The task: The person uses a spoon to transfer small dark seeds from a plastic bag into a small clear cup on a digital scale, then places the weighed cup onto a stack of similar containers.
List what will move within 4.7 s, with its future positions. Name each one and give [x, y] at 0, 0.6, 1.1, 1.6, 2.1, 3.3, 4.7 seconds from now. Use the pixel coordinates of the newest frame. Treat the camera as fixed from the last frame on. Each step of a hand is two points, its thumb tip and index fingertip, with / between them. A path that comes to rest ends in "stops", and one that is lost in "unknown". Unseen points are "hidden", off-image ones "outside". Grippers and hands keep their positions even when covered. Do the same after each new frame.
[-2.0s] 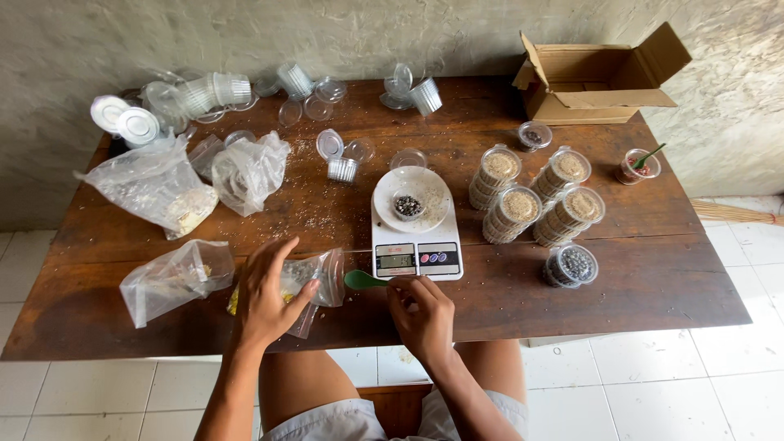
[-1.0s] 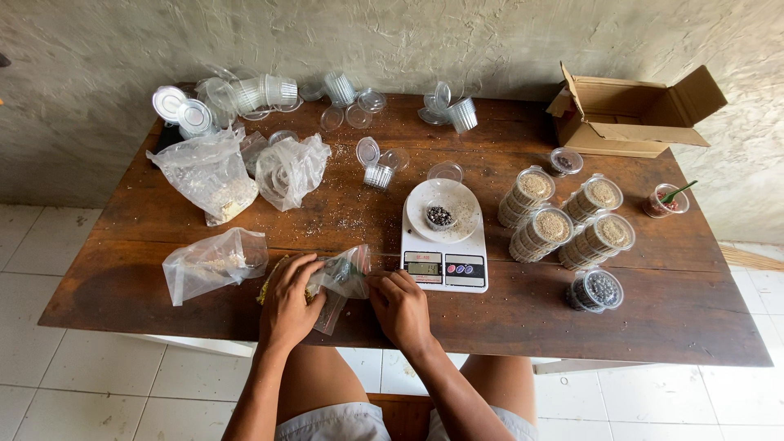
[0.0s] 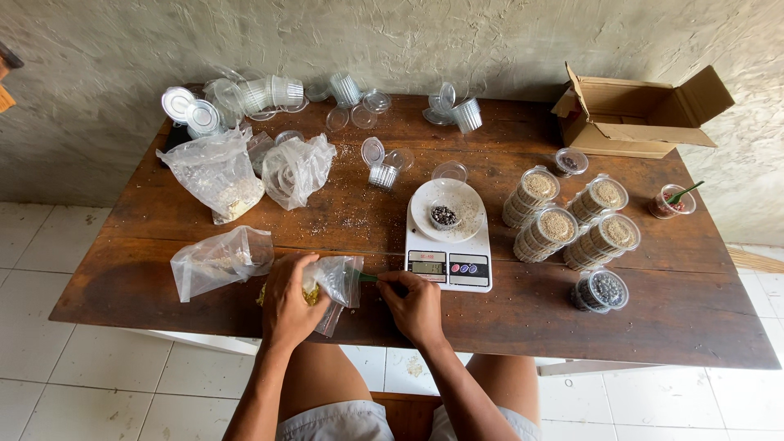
green plastic spoon: [364, 277] [365, 279] [388, 287] [425, 271] [479, 206] [480, 202] [368, 270]
left hand: [321, 289]/[314, 248] [323, 288]/[321, 262] [318, 287]/[312, 256] [342, 269]/[328, 236] [448, 231]/[430, 195] [452, 230]/[443, 194] [371, 305]/[357, 244]
right hand: [381, 284]/[378, 279] [383, 286]/[381, 282] [411, 298]/[409, 294] [451, 287]/[447, 283] [503, 222]/[505, 216] [496, 222]/[489, 221] [388, 273]/[383, 273]

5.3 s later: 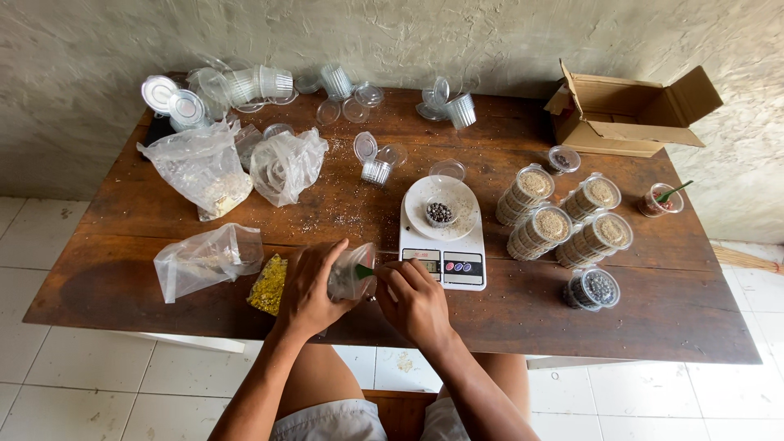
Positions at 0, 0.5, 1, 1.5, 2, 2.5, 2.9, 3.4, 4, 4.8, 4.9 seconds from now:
green plastic spoon: [366, 271] [355, 266] [348, 278] [355, 273] [373, 279] [385, 284] [400, 284] [460, 214] [463, 211] stops
left hand: [361, 293]/[348, 238] [320, 289]/[316, 246] [319, 291]/[322, 249] [319, 283]/[319, 252] [324, 285]/[318, 273] [321, 284]/[316, 267] [320, 283]/[311, 259] [426, 245]/[410, 196] [450, 231]/[429, 179] stops
right hand: [379, 273]/[375, 280] [371, 275]/[365, 276] [358, 282]/[358, 283] [371, 280]/[370, 274] [388, 288]/[386, 281] [411, 297]/[409, 292] [428, 296]/[426, 293] [487, 228]/[489, 222] stops

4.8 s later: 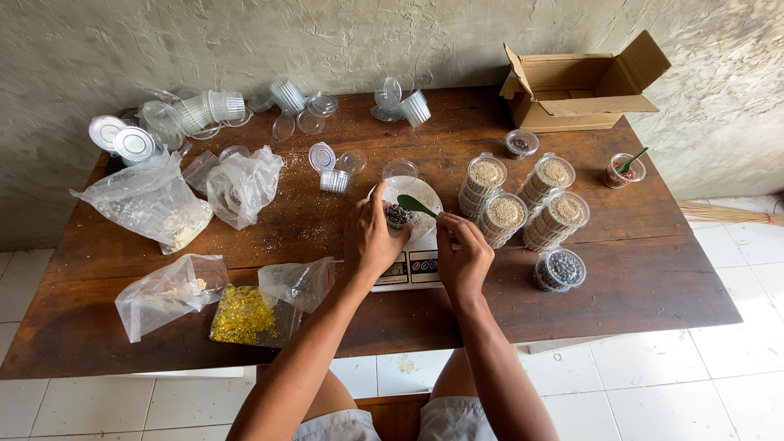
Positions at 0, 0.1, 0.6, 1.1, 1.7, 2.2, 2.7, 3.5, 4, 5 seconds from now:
green plastic spoon: [416, 206] [417, 206] [413, 218] [341, 281] [323, 281] [318, 277] [316, 280] [316, 283] [318, 279] [326, 284]
clear zip bag of yellow bits: [245, 316] [245, 316] [245, 316] [227, 319] [227, 319] [237, 313] [230, 318] [235, 314] [232, 315] [217, 324]
left hand: [411, 227]/[384, 183] [410, 228]/[384, 182] [299, 262]/[287, 234] [275, 295]/[269, 266] [272, 302]/[271, 269] [281, 299]/[274, 272] [279, 299]/[277, 267] [281, 299]/[283, 274] [277, 303]/[276, 270] [284, 291]/[284, 276]
right hand: [441, 221]/[436, 221] [442, 222]/[439, 221] [440, 229]/[440, 229] [358, 283]/[359, 284] [338, 283]/[340, 286] [334, 286]/[339, 287] [339, 285]/[340, 285] [328, 292]/[331, 294] [339, 286]/[337, 284] [345, 289]/[343, 287]

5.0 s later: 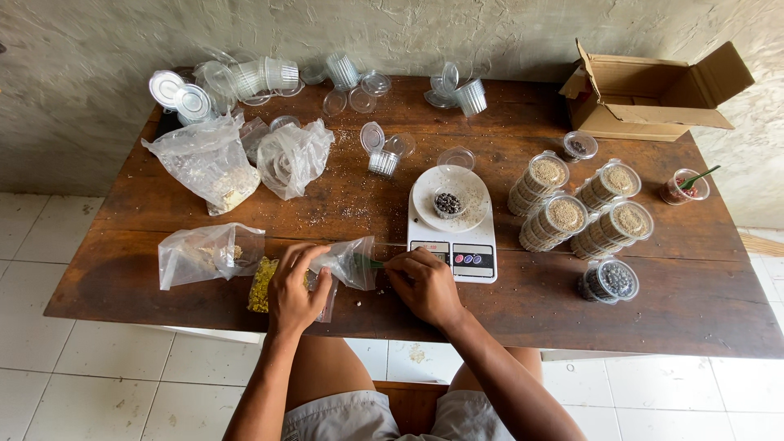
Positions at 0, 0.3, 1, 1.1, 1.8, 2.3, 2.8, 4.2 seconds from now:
green plastic spoon: [371, 263] [374, 263] [377, 261] [377, 262] [380, 271] [386, 265] [404, 267] [474, 199]
clear zip bag of dark seeds: [343, 262] [340, 267] [341, 270] [341, 269] [340, 269] [345, 267] [350, 263] [376, 254]
left hand: [329, 265]/[329, 250] [319, 269]/[326, 252] [321, 270]/[324, 249] [317, 273]/[322, 250] [334, 280]/[337, 242] [339, 285]/[339, 245] [336, 287]/[337, 242] [464, 225]/[436, 173]
right hand: [389, 271]/[387, 269] [394, 270]/[392, 269] [397, 267]/[398, 266] [396, 267]/[396, 267] [401, 270]/[401, 269] [409, 266]/[409, 265] [433, 271]/[432, 272] [496, 213]/[494, 211]

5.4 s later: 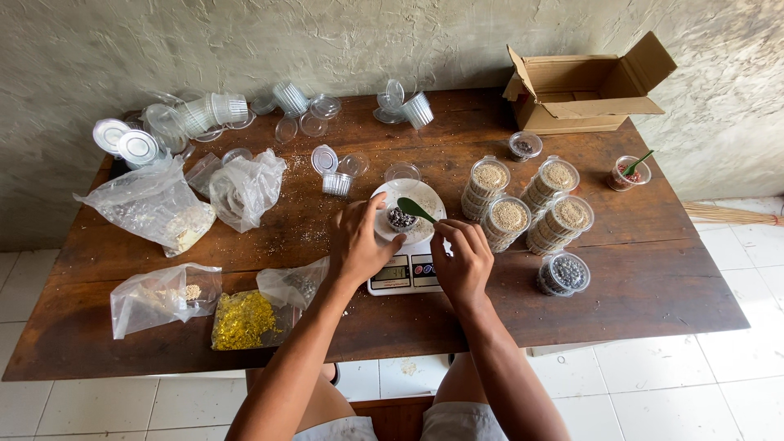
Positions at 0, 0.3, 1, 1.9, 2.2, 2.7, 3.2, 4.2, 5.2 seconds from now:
green plastic spoon: [416, 209] [398, 245] [333, 293] [330, 284] [330, 285] [336, 292] [341, 297] [329, 296] [327, 290]
clear zip bag of dark seeds: [293, 284] [293, 284] [276, 298] [293, 283] [293, 286] [290, 292] [302, 298] [298, 298] [293, 291]
clear zip bag of yellow bits: [246, 321] [246, 321] [246, 321] [230, 320] [234, 320] stops
left hand: [405, 235]/[386, 195] [344, 281]/[331, 235] [322, 323]/[309, 260] [287, 297]/[280, 254] [296, 304]/[283, 263] [284, 295]/[282, 262] [292, 288]/[298, 276] [281, 283]/[296, 279] [281, 285]/[286, 272]
right hand: [444, 227]/[434, 227] [428, 245]/[422, 251] [357, 286]/[352, 289] [348, 284]/[346, 289] [352, 285]/[347, 290] [354, 287]/[351, 291] [358, 288]/[354, 289] [349, 291]/[345, 289] [343, 295]/[342, 294]

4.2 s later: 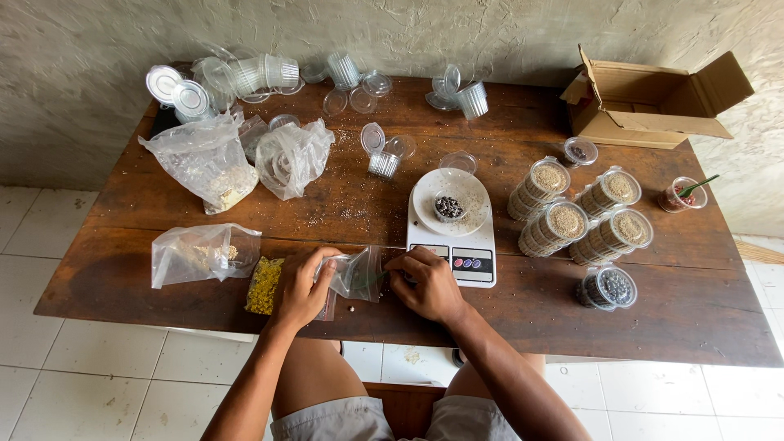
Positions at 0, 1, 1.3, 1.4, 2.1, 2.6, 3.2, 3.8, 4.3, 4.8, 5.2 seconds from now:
green plastic spoon: [372, 276] [371, 269] [374, 261] [374, 259] [403, 238] [468, 210] [483, 203] [482, 207] [405, 246] [391, 246] [376, 242]
clear zip bag of dark seeds: [352, 273] [341, 266] [335, 262] [335, 262] [362, 252] [348, 257] [348, 257] [348, 257] [357, 253] [349, 255] [347, 256]
left hand: [327, 256]/[341, 254] [325, 258]/[330, 245] [317, 258]/[316, 237] [320, 261]/[310, 233] [367, 235]/[352, 201] [440, 230]/[426, 174] [459, 225]/[446, 173] [444, 227]/[425, 185] [362, 279]/[335, 219] [351, 279]/[334, 227] [342, 284]/[341, 235]
right hand: [394, 273]/[389, 271] [387, 276]/[385, 275] [395, 269]/[391, 269] [397, 266]/[393, 267] [432, 247]/[427, 247] [493, 221]/[490, 217] [504, 219]/[492, 216] [506, 226]/[498, 221] [421, 252]/[418, 254] [413, 245]/[410, 251] [396, 249]/[391, 253]

